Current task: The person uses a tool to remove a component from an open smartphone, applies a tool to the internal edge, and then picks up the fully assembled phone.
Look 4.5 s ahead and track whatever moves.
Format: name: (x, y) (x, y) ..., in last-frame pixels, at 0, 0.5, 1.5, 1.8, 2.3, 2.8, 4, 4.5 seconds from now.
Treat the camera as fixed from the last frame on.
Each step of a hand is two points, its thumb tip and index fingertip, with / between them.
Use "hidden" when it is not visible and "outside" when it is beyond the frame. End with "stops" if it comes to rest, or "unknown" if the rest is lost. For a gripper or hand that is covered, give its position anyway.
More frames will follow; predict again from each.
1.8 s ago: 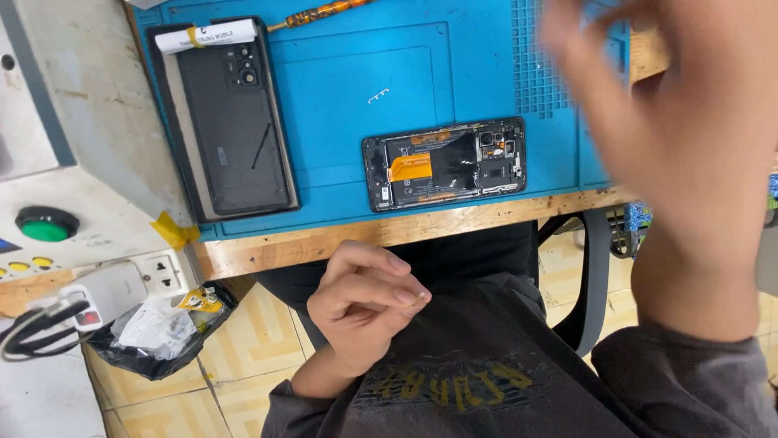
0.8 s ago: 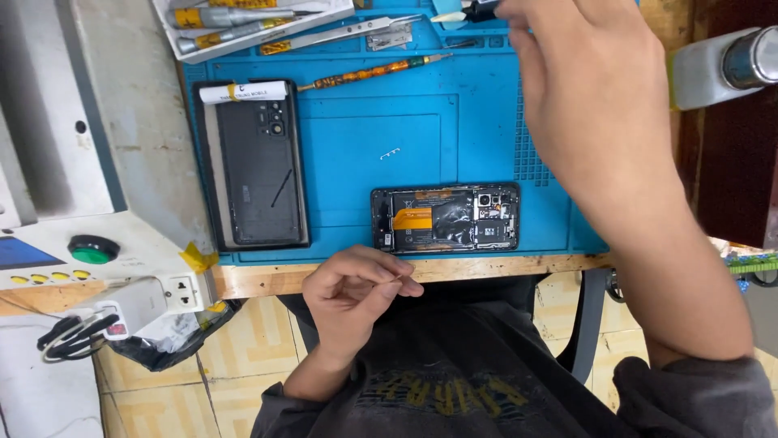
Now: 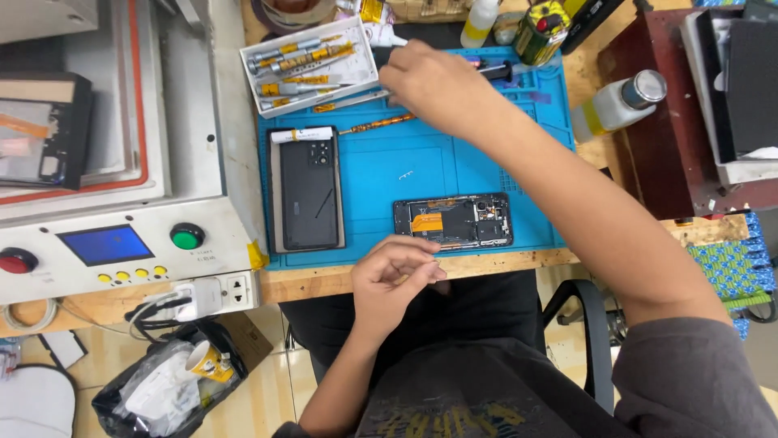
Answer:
metal tweezers with yellow tape: (351, 100) (383, 92) (593, 346) (582, 345) (582, 345) (589, 351) (598, 263) (584, 292)
tiny phone component: (436, 263) (432, 277) (452, 326) (451, 316) (453, 313) (458, 316) (497, 230) hidden
left hand: (434, 264)/(432, 261) (426, 280)/(424, 281) (449, 331)/(442, 323) (446, 323)/(440, 311) (448, 322)/(442, 310) (452, 320)/(448, 311) (475, 284)/(464, 257) (478, 284)/(463, 251)
right hand: (400, 97)/(400, 86) (459, 89)/(442, 85) (506, 348)/(506, 320) (506, 343)/(502, 313) (512, 342)/(502, 309) (541, 340)/(509, 313) (526, 236)/(522, 227) (533, 294)/(510, 247)

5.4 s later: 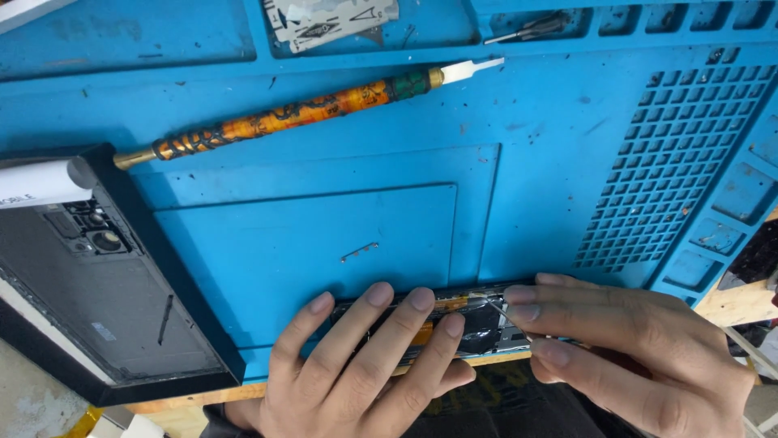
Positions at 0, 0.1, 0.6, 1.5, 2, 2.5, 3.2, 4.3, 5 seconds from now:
metal tweezers with yellow tape: (541, 341) (541, 339) (538, 338) (540, 332) (614, 374) (613, 376) (620, 376) (620, 382) (521, 324)
right hand: (535, 393)/(527, 328) (539, 398)/(525, 333) (540, 387)/(519, 334) (558, 391)/(538, 314) (565, 388)/(541, 312) (560, 389)/(539, 312) (575, 416)/(541, 307) (560, 391)/(531, 311) (533, 393)/(518, 315)

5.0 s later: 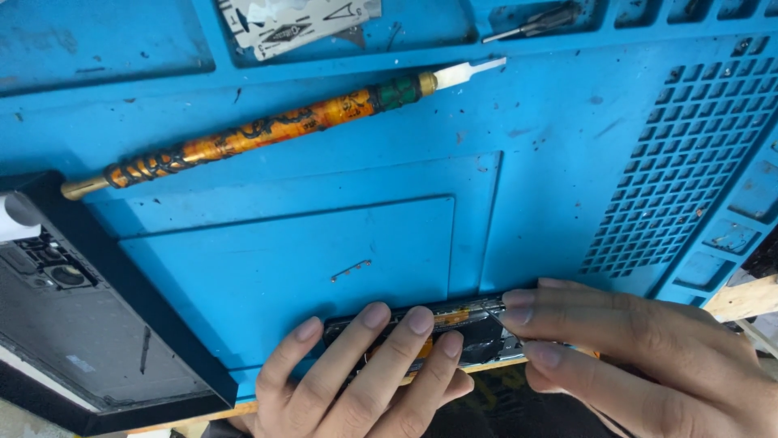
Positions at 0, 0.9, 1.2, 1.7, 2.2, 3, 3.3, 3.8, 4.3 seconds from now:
metal tweezers with yellow tape: (521, 341) (513, 333) (517, 333) outside outside outside outside (672, 417) (545, 323)
left hand: (475, 392)/(456, 337) (514, 392)/(465, 316) (509, 378)/(467, 319) (498, 348)/(457, 310) (496, 351)/(459, 307) (513, 360)/(454, 314) (513, 364)/(456, 316) (495, 398)/(446, 333) (476, 370)/(442, 311)
right hand: (535, 411)/(518, 335) outside/(513, 342) outside/(513, 344) (516, 407)/(495, 332) (522, 405)/(498, 344) (517, 384)/(515, 334) (549, 404)/(533, 356) (571, 389)/(543, 332) (577, 391)/(546, 320)

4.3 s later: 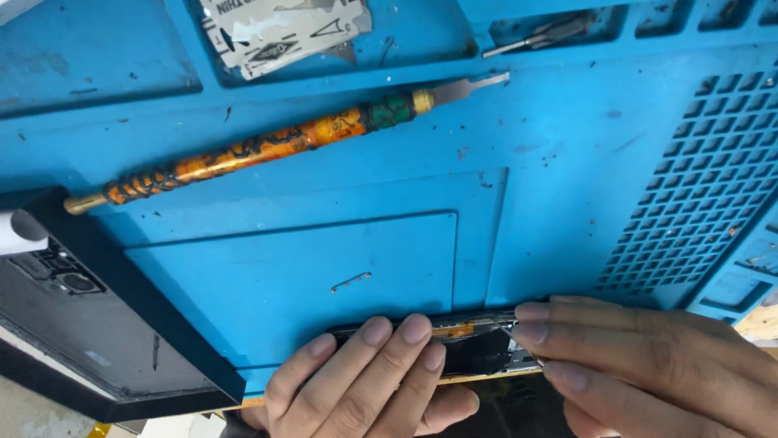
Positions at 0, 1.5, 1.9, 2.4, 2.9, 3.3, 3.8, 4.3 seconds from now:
metal tweezers with yellow tape: (541, 363) (548, 347) (552, 344) (651, 406) (650, 411) (645, 412) (631, 414) (646, 410)
left hand: (470, 403)/(439, 342) (473, 392)/(443, 334) (473, 384)/(444, 322) (481, 377)/(449, 315) (486, 383)/(453, 324) (482, 389)/(451, 316) (476, 386)/(448, 317) (486, 381)/(451, 310)
right hand: (570, 433)/(539, 363) (576, 422)/(552, 350) outside/(573, 346) (597, 435)/(557, 333) (581, 410)/(535, 330) (590, 418)/(542, 334) outside/(528, 328) (581, 419)/(540, 323)

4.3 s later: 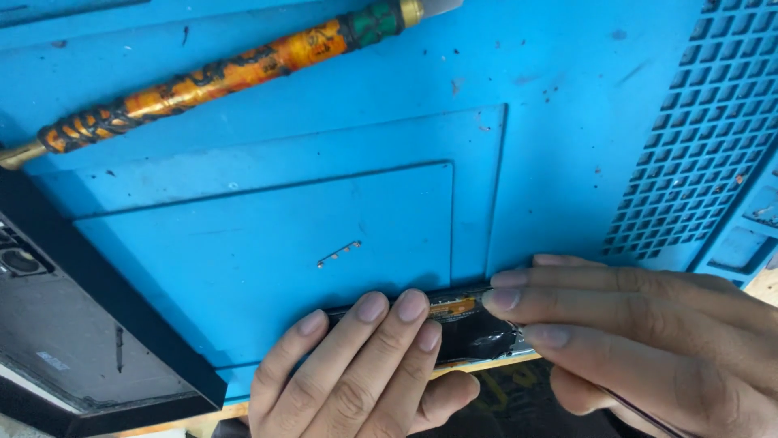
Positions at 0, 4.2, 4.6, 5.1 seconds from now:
metal tweezers with yellow tape: (638, 411) hidden (707, 376) (695, 367)
left hand: (477, 391)/(438, 320) (496, 392)/(454, 290) (451, 361)/(438, 274) (448, 354)/(432, 275)

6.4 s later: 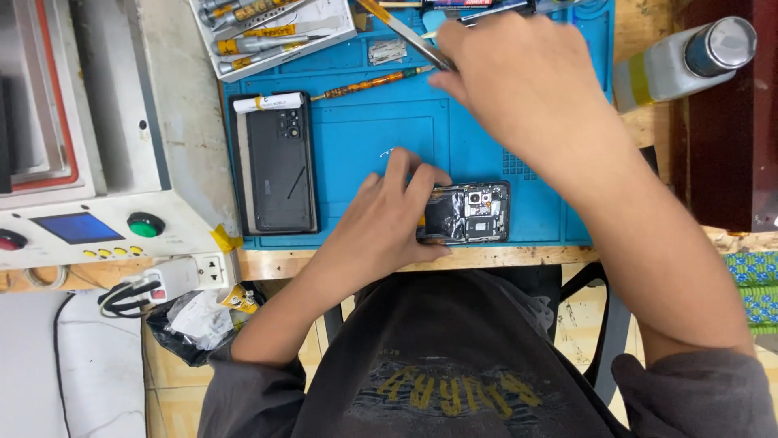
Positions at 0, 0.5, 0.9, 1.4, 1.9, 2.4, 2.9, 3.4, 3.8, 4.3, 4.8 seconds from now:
open black smartphone with exposed internals: (445, 213) (451, 212) (454, 201) (452, 229) (414, 231) (432, 202) (434, 183) (438, 189) (439, 193) (431, 175) (431, 175)
metal tweezers with yellow tape: (411, 38) (417, 25) (434, 58) (434, 58) (434, 58) (434, 58) (434, 58) (434, 58) (434, 58) (434, 58) hidden
small thin metal bracket: (388, 152) (388, 152) (388, 152) (388, 152) (384, 140) (442, 183) (508, 230) (511, 220) (491, 205) (473, 211) (458, 238)
left hand: (444, 249)/(441, 185) (448, 250)/(436, 184) (452, 246)/(429, 173) (456, 268)/(422, 197) (421, 267)/(400, 198) (432, 242)/(419, 163) (435, 219)/(425, 155) (437, 224)/(433, 159) (440, 233)/(436, 163) (441, 217)/(439, 176) (447, 220)/(458, 231)
right hand: (440, 77)/(469, 57) (447, 58)/(470, 26) (569, 154)/(557, 166) (552, 163)/(530, 166) (393, 141)/(394, 132) (494, 141)/(504, 109) (523, 233)/(515, 223) (532, 227)/(519, 210) (498, 213)/(496, 191) (479, 231)/(487, 187) (494, 241)/(488, 226)

